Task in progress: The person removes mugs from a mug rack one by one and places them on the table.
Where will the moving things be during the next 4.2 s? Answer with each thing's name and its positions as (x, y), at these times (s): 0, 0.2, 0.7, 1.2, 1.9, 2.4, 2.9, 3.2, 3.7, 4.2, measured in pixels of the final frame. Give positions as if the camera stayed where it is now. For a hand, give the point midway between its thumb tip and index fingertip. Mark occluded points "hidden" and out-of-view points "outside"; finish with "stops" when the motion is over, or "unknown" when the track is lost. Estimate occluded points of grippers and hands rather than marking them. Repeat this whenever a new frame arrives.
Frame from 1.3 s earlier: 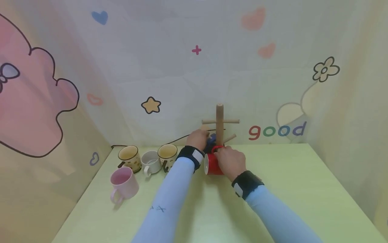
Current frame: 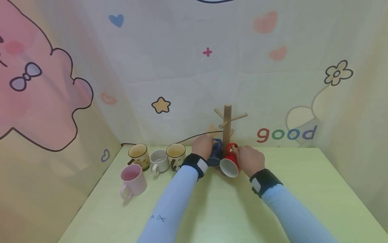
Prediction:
red mug with white inside: (230, 164) (230, 164) (230, 164) (230, 164) (229, 163) (228, 163) (227, 164) (229, 165) (241, 170) (235, 190)
left hand: (215, 141) (214, 141) (209, 149) (207, 174) (204, 178) (204, 180) (203, 180) (205, 181) (203, 185) (212, 182)
right hand: (236, 153) (235, 152) (245, 155) (239, 164) (232, 163) (232, 163) (230, 164) (233, 166) (239, 169) (238, 180)

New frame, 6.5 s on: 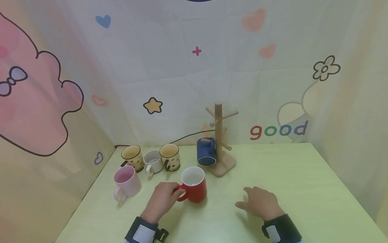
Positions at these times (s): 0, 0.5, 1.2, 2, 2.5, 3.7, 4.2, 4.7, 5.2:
red mug with white inside: (193, 185) (170, 182) (149, 180) stops
dark blue mug: (206, 152) (206, 152) (206, 152) (206, 152) (206, 152) (206, 152) (206, 152) (215, 159) (221, 160)
left hand: (188, 188) (167, 187) (149, 186) (149, 187) (149, 187) (203, 140) (206, 140) (211, 146) (218, 149)
right hand: (240, 193) (239, 193) (237, 193) (237, 195) (236, 196) (231, 152) (231, 149) (236, 146) (239, 143)

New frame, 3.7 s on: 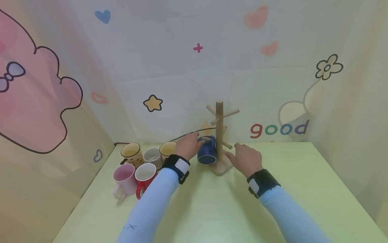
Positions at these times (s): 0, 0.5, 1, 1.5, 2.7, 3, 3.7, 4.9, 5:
dark blue mug: (207, 151) (207, 151) (216, 157) (221, 159) (215, 158) (213, 157) (215, 158) (214, 170) (214, 173)
left hand: (204, 138) (206, 139) (212, 144) (218, 148) (203, 162) (199, 166) (199, 169) (200, 170) (203, 170)
right hand: (232, 151) (232, 148) (237, 145) (239, 142) (218, 162) (217, 160) (221, 161) (219, 169) (219, 170)

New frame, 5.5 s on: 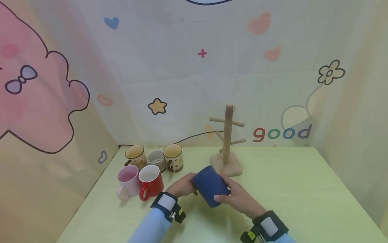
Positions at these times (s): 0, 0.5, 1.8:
dark blue mug: (210, 186) (212, 188) (190, 178)
left hand: (207, 181) (205, 179) (187, 183)
right hand: (217, 179) (218, 181) (245, 183)

